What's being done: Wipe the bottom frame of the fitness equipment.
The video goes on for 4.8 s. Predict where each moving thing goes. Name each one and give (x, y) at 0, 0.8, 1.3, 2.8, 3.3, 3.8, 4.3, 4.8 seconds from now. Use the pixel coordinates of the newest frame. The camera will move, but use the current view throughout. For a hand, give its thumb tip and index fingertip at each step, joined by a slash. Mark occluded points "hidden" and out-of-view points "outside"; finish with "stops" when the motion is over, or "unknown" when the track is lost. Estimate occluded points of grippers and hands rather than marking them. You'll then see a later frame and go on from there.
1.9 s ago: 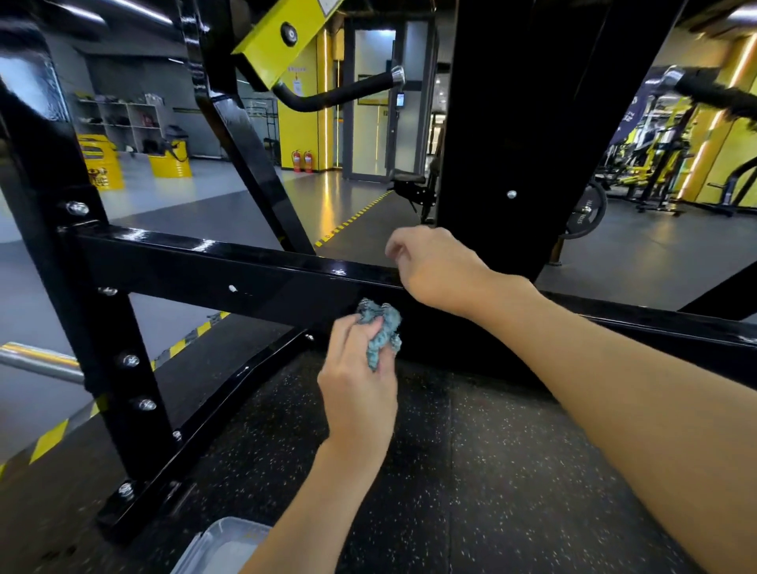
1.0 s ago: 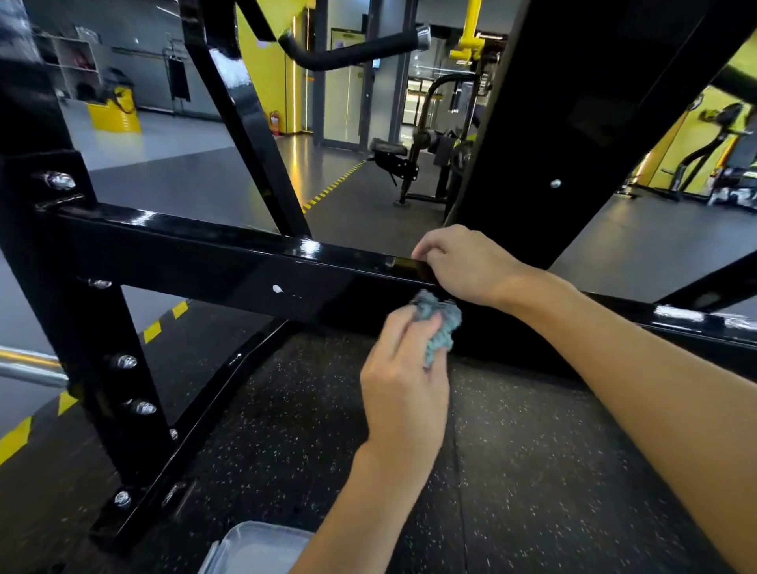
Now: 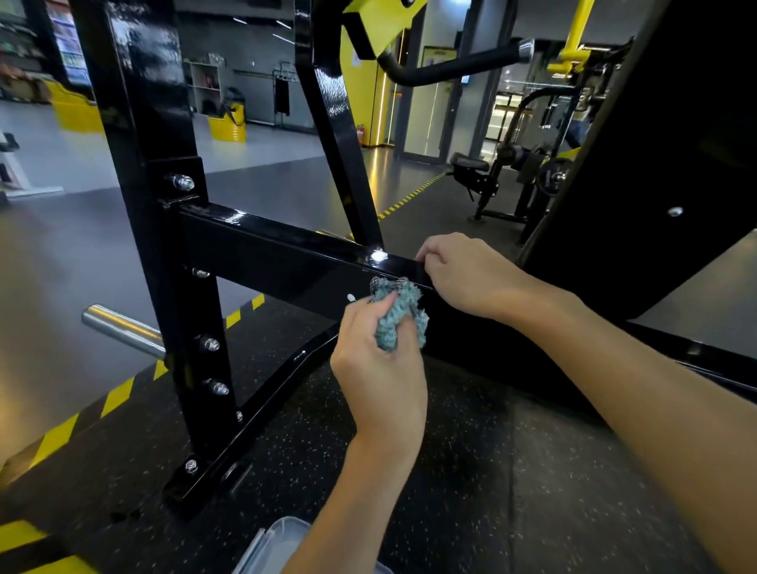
teal cleaning cloth: (400, 310) (364, 360) (378, 318) (283, 317) (280, 303) (344, 310) (294, 267) (265, 273)
left hand: (400, 319)/(393, 302) (362, 364)/(357, 347) (375, 324)/(374, 308) (261, 320)/(277, 299) (296, 296)/(310, 285) (339, 329)/(335, 299) (298, 278)/(284, 255) (276, 273)/(268, 267)
right hand: (430, 253)/(412, 268) (384, 241)/(380, 259) (380, 241)/(378, 255) (369, 246)/(356, 229) (288, 338)/(284, 306) (331, 227)/(344, 251) (331, 225)/(335, 243) (293, 225)/(287, 227)

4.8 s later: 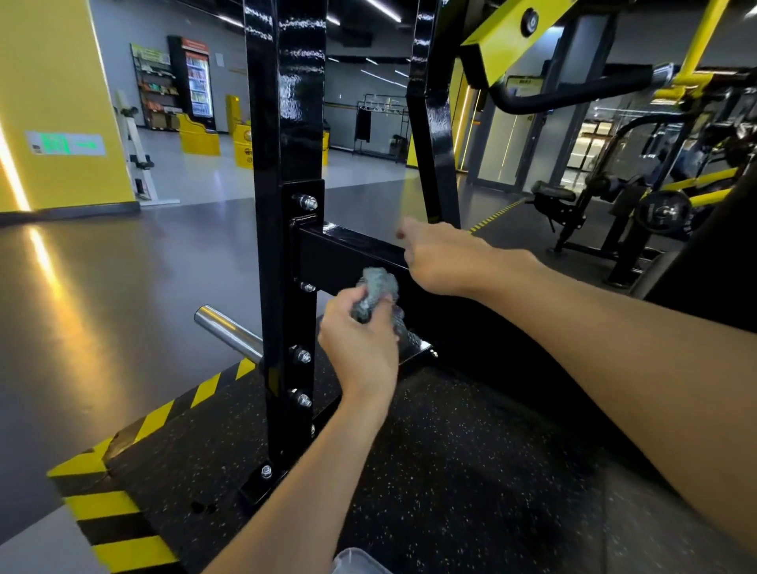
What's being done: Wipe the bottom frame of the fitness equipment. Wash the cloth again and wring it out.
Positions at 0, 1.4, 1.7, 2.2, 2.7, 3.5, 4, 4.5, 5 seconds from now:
teal cleaning cloth: (377, 295) (316, 278) (305, 267) (299, 274) (328, 376) outside outside outside outside
left hand: (388, 296)/(380, 289) (320, 263)/(322, 282) (302, 258)/(304, 276) (296, 267)/(293, 274) (309, 382)/(331, 369) outside/(359, 565) outside outside outside
right hand: (408, 249)/(401, 250) (370, 238)/(351, 232) (374, 238)/(353, 233) (377, 238)/(355, 236) (328, 388)/(330, 356) outside outside outside outside

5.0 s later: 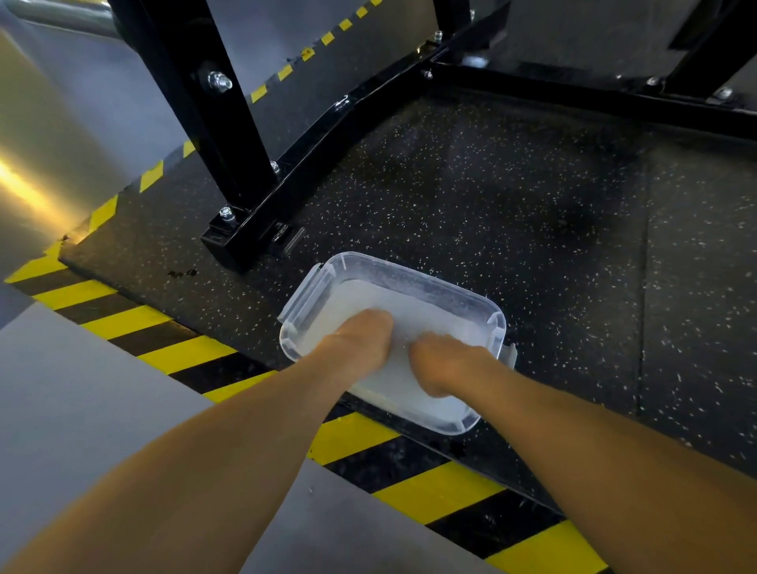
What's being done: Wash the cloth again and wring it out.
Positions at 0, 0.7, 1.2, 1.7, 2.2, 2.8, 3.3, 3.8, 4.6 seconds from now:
teal cleaning cloth: (401, 346) (381, 355) (383, 363) (381, 331) (382, 360) (378, 332) (379, 332) (404, 330) (409, 312)
left hand: (376, 334)/(380, 329) (401, 328)/(394, 328) (392, 334)/(394, 340) (378, 338)/(383, 315) (397, 326)/(404, 340) (379, 280)/(394, 308) (385, 291)/(398, 284) (392, 324)/(393, 307) (391, 335)/(388, 331)
right hand: (429, 369)/(419, 356) (416, 349)/(411, 324) (407, 340)/(403, 340) (416, 355)/(408, 326) (399, 326)/(395, 332) (393, 306)/(385, 321) (380, 325)/(401, 332) (398, 268)/(411, 281) (420, 214)/(416, 231)

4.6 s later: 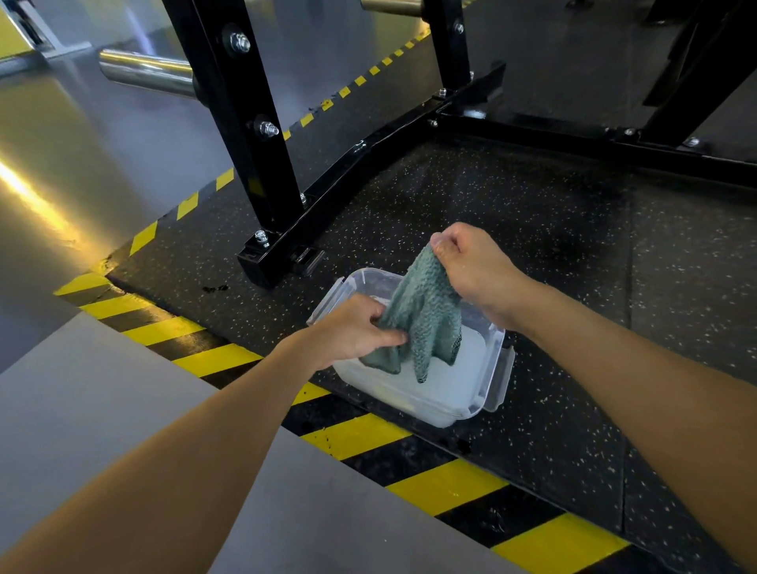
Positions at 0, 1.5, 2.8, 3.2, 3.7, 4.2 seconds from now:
teal cleaning cloth: (422, 315) (402, 347) (403, 349) (403, 358) (410, 352) (399, 365)
left hand: (406, 336)/(403, 334) (419, 319)/(417, 338) (380, 347)/(399, 334) (400, 344)/(407, 354) (396, 352)/(399, 324) (405, 352)/(410, 359)
right hand: (432, 233)/(428, 247) (434, 318)/(428, 324) (420, 366)/(412, 343) (416, 338)/(413, 340) (427, 365)/(422, 347) (416, 326)/(406, 334)

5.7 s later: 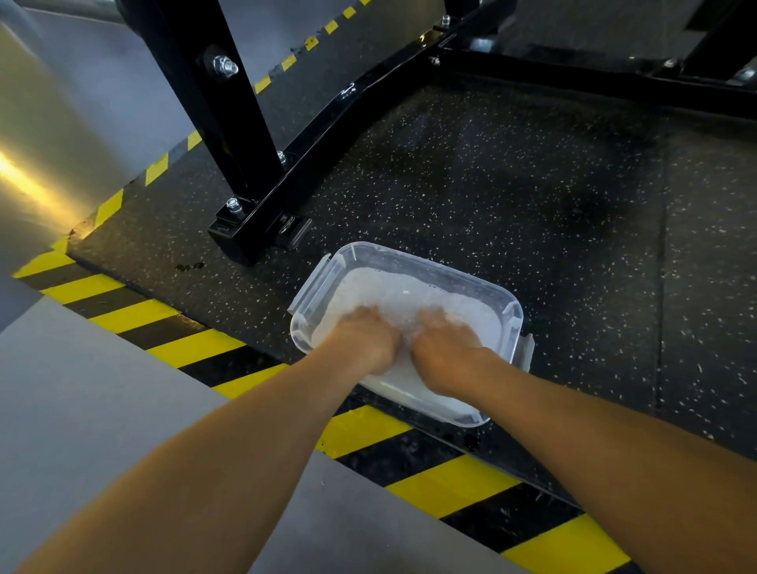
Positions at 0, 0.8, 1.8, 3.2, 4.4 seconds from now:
teal cleaning cloth: hidden (397, 321) (403, 276) (419, 302) (432, 286)
left hand: (378, 345)/(383, 335) (393, 338)/(395, 323) (408, 291)/(412, 282) (399, 305)/(403, 289) (414, 292)/(421, 255)
right hand: (428, 355)/(418, 343) (391, 339)/(393, 304) (414, 290)/(424, 291) (407, 342)/(410, 321) (409, 339)/(407, 328)

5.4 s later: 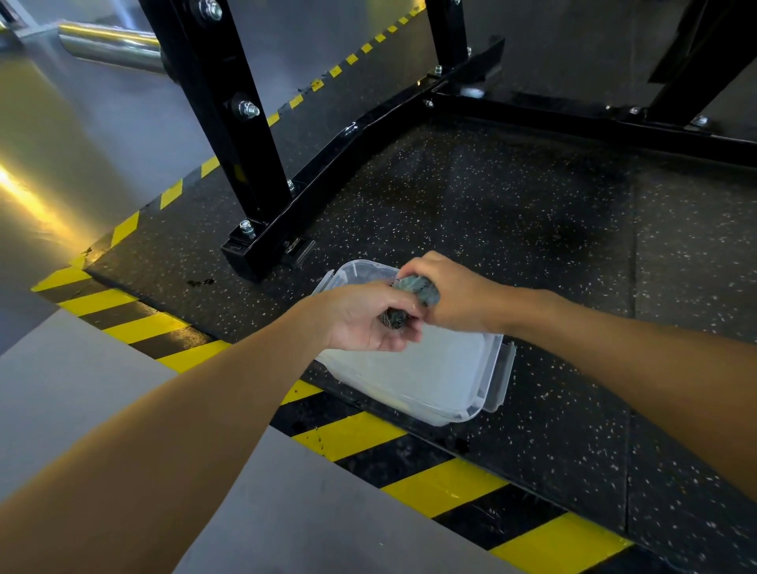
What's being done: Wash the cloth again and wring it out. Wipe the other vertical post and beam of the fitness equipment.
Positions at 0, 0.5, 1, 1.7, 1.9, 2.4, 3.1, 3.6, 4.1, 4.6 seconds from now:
teal cleaning cloth: (409, 298) (417, 213) hidden hidden hidden hidden hidden hidden hidden hidden
left hand: (422, 318)/(422, 313) (405, 186)/(413, 198) unknown
right hand: (409, 313)/(394, 281) (428, 202)/(407, 205) unknown

